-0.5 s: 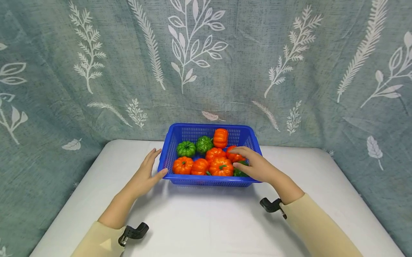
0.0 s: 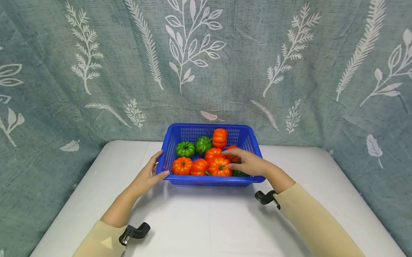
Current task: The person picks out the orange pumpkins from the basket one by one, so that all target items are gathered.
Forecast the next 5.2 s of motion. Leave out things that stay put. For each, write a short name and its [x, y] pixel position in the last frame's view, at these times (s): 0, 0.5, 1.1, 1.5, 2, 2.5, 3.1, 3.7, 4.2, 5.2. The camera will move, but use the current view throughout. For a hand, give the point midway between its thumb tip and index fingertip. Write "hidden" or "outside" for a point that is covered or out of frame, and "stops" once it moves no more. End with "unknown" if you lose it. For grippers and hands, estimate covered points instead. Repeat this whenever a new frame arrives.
orange pumpkin: [220, 168] [219, 168] [233, 158] [259, 150] [280, 147] [276, 151] stops
right hand: [229, 159] [226, 163] [242, 152] [268, 144] [288, 141] [285, 145] [288, 144] [281, 136] [251, 130] [224, 128]

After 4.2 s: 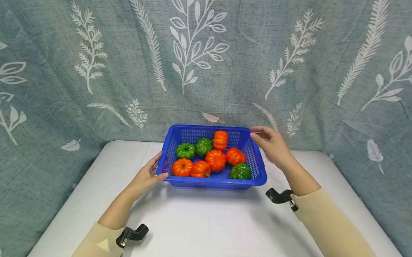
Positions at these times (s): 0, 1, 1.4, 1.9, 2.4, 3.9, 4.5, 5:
orange pumpkin: [220, 140] [220, 141] [220, 140] [222, 136] [249, 133] [305, 158] [304, 160] [299, 157]
right hand: [253, 132] [225, 130] [223, 133] [226, 129] [255, 125] [314, 151] [312, 160] [306, 155]

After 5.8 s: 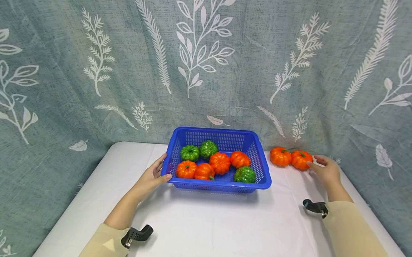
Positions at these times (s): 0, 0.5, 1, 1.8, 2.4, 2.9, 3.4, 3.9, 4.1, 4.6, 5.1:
orange pumpkin: [204, 172] [204, 172] [204, 172] [204, 172] [204, 172] [205, 173] [207, 173] [208, 168] [213, 162] [246, 149] [284, 154]
right hand: [312, 158] [301, 155] [267, 154] [219, 160] [207, 165] [207, 167] [210, 167] [213, 159] [218, 153] [254, 142] [294, 147]

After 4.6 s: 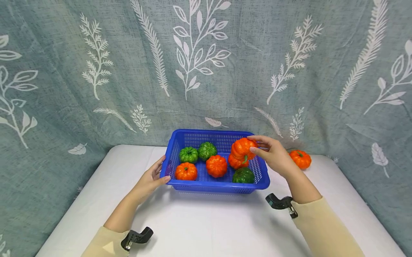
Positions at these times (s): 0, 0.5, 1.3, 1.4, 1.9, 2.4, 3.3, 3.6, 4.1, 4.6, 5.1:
orange pumpkin: [244, 150] [282, 154] [309, 175] [310, 177] [312, 178] [317, 177] [322, 170] [322, 167] [322, 164] stops
right hand: [251, 143] [291, 147] [315, 166] [316, 168] [318, 167] [321, 174] [331, 168] [331, 166] [332, 162] [332, 162] [318, 157]

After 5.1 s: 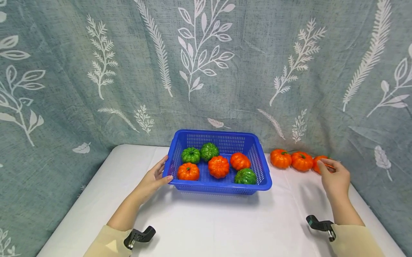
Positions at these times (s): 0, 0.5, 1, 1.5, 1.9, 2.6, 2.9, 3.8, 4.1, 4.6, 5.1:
orange pumpkin: [219, 167] [219, 167] [219, 167] [219, 167] [219, 167] [218, 169] [218, 169] [226, 162] [239, 160] [273, 163] [293, 168]
right hand: [321, 160] [294, 154] [253, 152] [229, 154] [224, 155] [222, 159] [222, 159] [233, 153] [248, 151] [283, 156] [302, 163]

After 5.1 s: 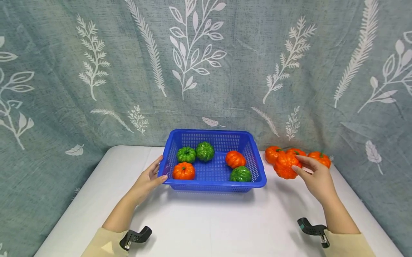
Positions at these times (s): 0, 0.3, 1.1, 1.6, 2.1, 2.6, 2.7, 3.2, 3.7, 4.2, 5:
orange pumpkin: [287, 165] [288, 167] [287, 175] [288, 178] [287, 181] [284, 174] [284, 174] [283, 175] [282, 173] [282, 173] [276, 173]
right hand: [295, 160] [295, 161] [292, 167] [294, 169] [292, 174] [290, 171] [290, 172] [291, 173] [290, 171] [290, 170] [266, 156]

